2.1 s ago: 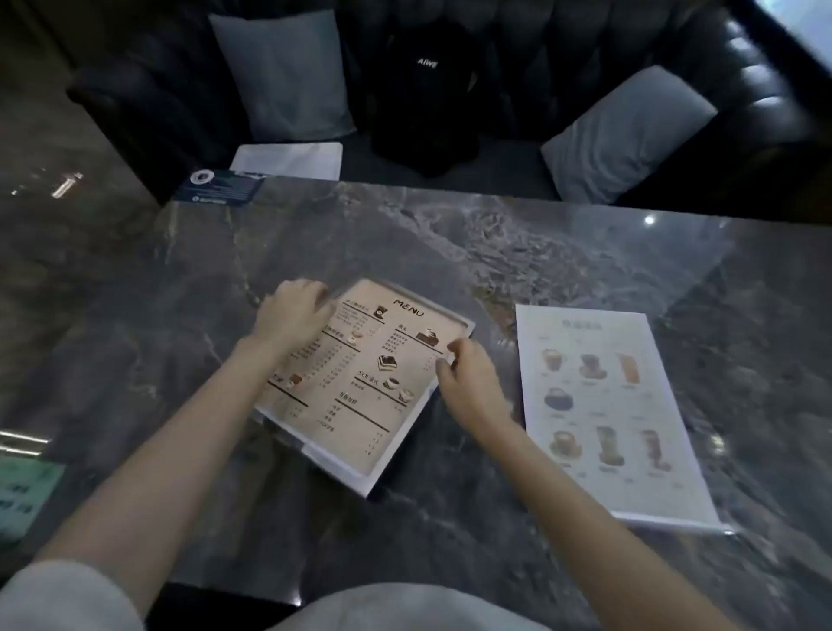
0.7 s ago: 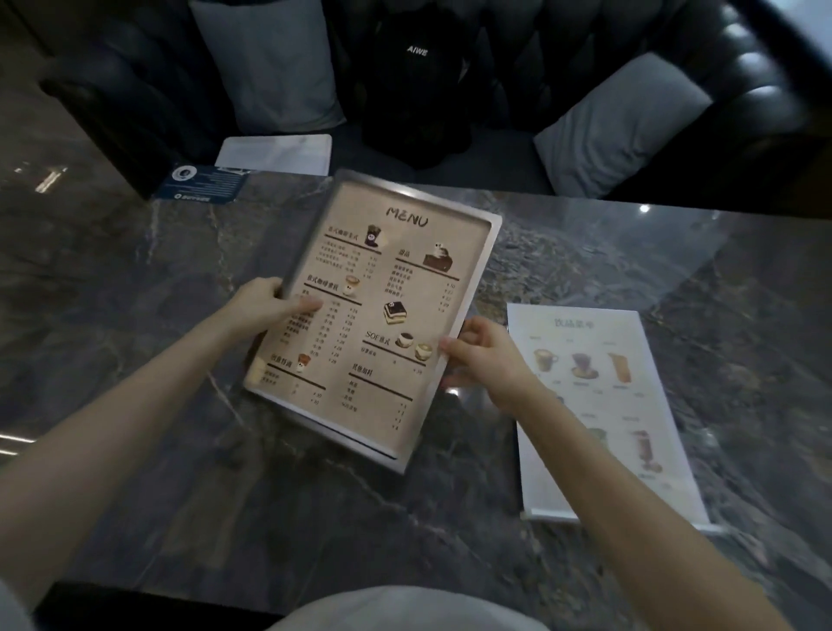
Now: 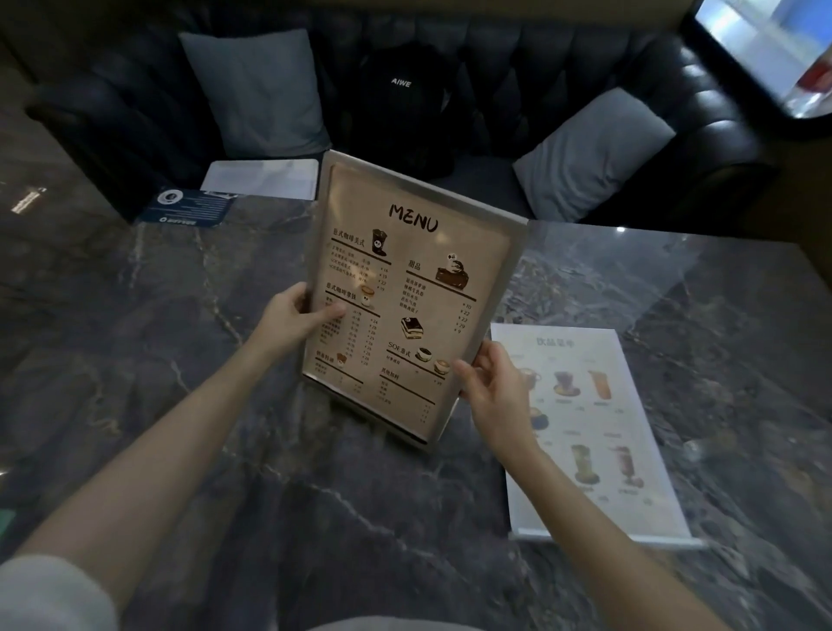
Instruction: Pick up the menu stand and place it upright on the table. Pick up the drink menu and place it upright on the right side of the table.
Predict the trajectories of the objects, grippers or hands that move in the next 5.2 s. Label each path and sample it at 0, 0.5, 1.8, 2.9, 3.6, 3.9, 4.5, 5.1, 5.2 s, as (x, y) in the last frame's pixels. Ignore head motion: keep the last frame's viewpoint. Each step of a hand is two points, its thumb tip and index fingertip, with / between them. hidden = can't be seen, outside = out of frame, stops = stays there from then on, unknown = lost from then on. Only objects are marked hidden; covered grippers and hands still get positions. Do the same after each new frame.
brown metal-framed menu stand: (400, 306) (391, 319) (377, 321) stops
white acrylic drink menu: (585, 429) (585, 429) (585, 429) (567, 419) (683, 331) (765, 348) outside outside outside
left hand: (345, 308)/(334, 299) (335, 324)/(323, 308) (496, 427)/(486, 442) (544, 462)/(504, 444) (688, 339)/(668, 335) (807, 344)/(787, 327) outside outside outside
right hand: (456, 360)/(458, 348) (445, 385)/(448, 370) (617, 425)/(615, 406) (659, 503)/(668, 475) (827, 458)/(811, 436) outside outside outside outside

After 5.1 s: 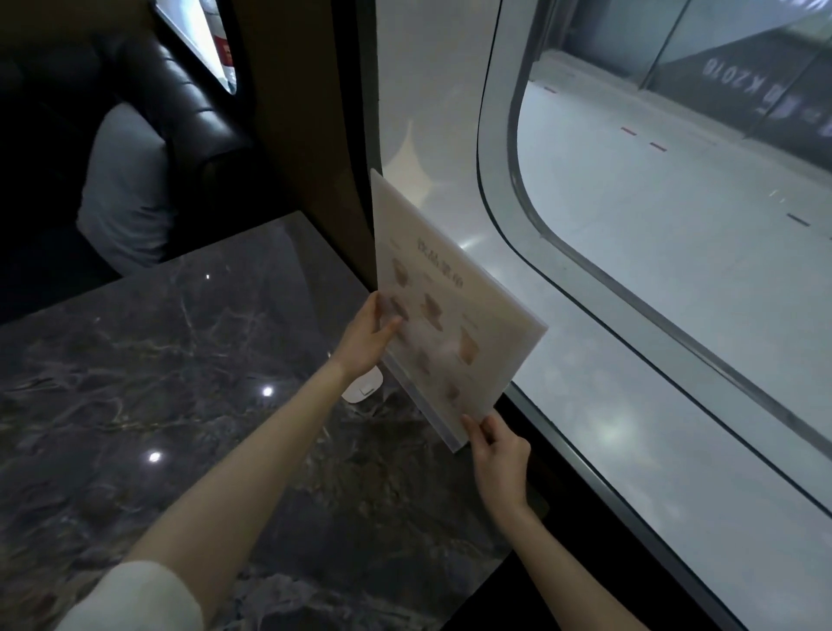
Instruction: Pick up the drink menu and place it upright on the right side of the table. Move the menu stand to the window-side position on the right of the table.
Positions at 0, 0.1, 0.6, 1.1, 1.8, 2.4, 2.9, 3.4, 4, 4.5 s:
left hand: (404, 314)/(394, 289) (404, 314)/(389, 288) (378, 368)/(372, 357) (214, 465)/(207, 466) outside outside outside outside outside outside
right hand: (467, 420)/(464, 428) (469, 418)/(465, 428) (463, 427)/(480, 423) (321, 467)/(346, 458) outside outside outside outside outside (18, 429)/outside

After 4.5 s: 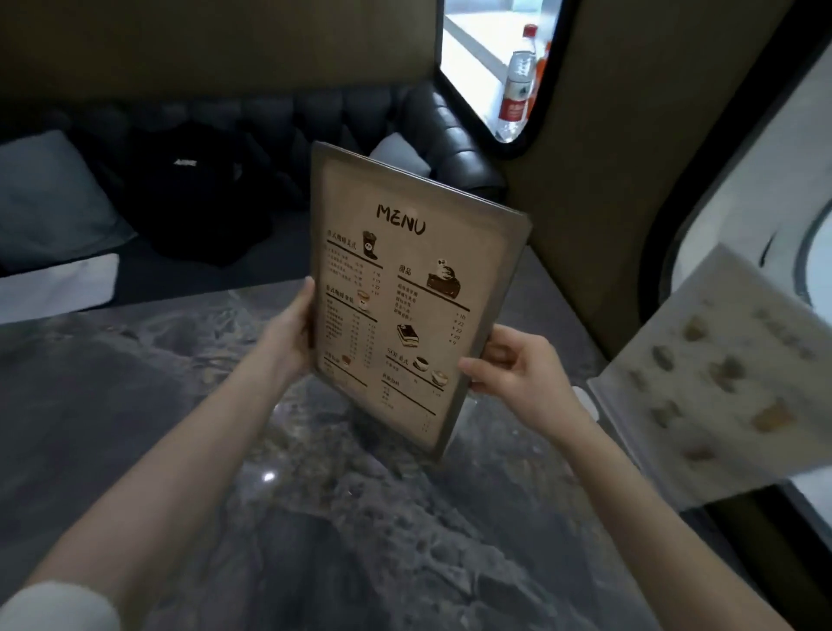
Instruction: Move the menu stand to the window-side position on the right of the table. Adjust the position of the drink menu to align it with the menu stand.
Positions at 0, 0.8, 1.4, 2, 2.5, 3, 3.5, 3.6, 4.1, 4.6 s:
brown metal-framed menu stand: (400, 302) (562, 255) (571, 266) (572, 270) (567, 273) (573, 281) (581, 277) (578, 276) stops
left hand: (321, 279)/(345, 294) (492, 229)/(499, 244) (511, 242)/(518, 254) (516, 246)/(526, 257) (535, 308)/(523, 316) (563, 308)/(568, 327) (544, 315)/(530, 329) (531, 323)/(544, 335) (509, 333)/(531, 335) (523, 333)/(527, 337)
right hand: (459, 360)/(452, 334) (591, 326)/(589, 309) (589, 334)/(584, 324) (591, 334)/(588, 324) (588, 340)/(581, 343) (664, 266)/(640, 248) (657, 224)/(649, 196) (642, 227)/(635, 213) (625, 222)/(620, 229) (626, 220)/(622, 229)

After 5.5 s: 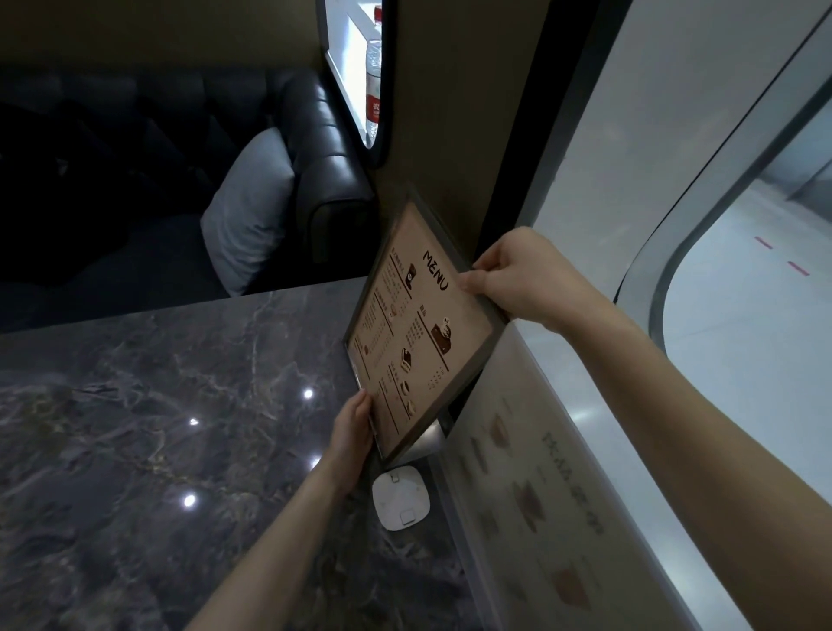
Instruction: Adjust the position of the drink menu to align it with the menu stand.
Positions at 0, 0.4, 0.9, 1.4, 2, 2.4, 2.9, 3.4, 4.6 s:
brown metal-framed menu stand: (415, 332) (425, 332) (433, 329) (435, 331) (426, 331) stops
left hand: (371, 398)/(397, 399) (382, 396)/(405, 392) (392, 393)/(415, 392) (398, 388)/(411, 397) (432, 449)/(428, 466) (481, 563)/(466, 504) (472, 578)/(459, 518) (456, 587)/(444, 519) (460, 591)/(440, 523)
right hand: (451, 271)/(454, 282) (463, 267)/(465, 280) (478, 264)/(485, 280) (480, 264)/(484, 280) (532, 333)/(536, 355) (529, 411)/(538, 420) (570, 415)/(578, 435) (565, 398)/(572, 406) (582, 396)/(570, 407)

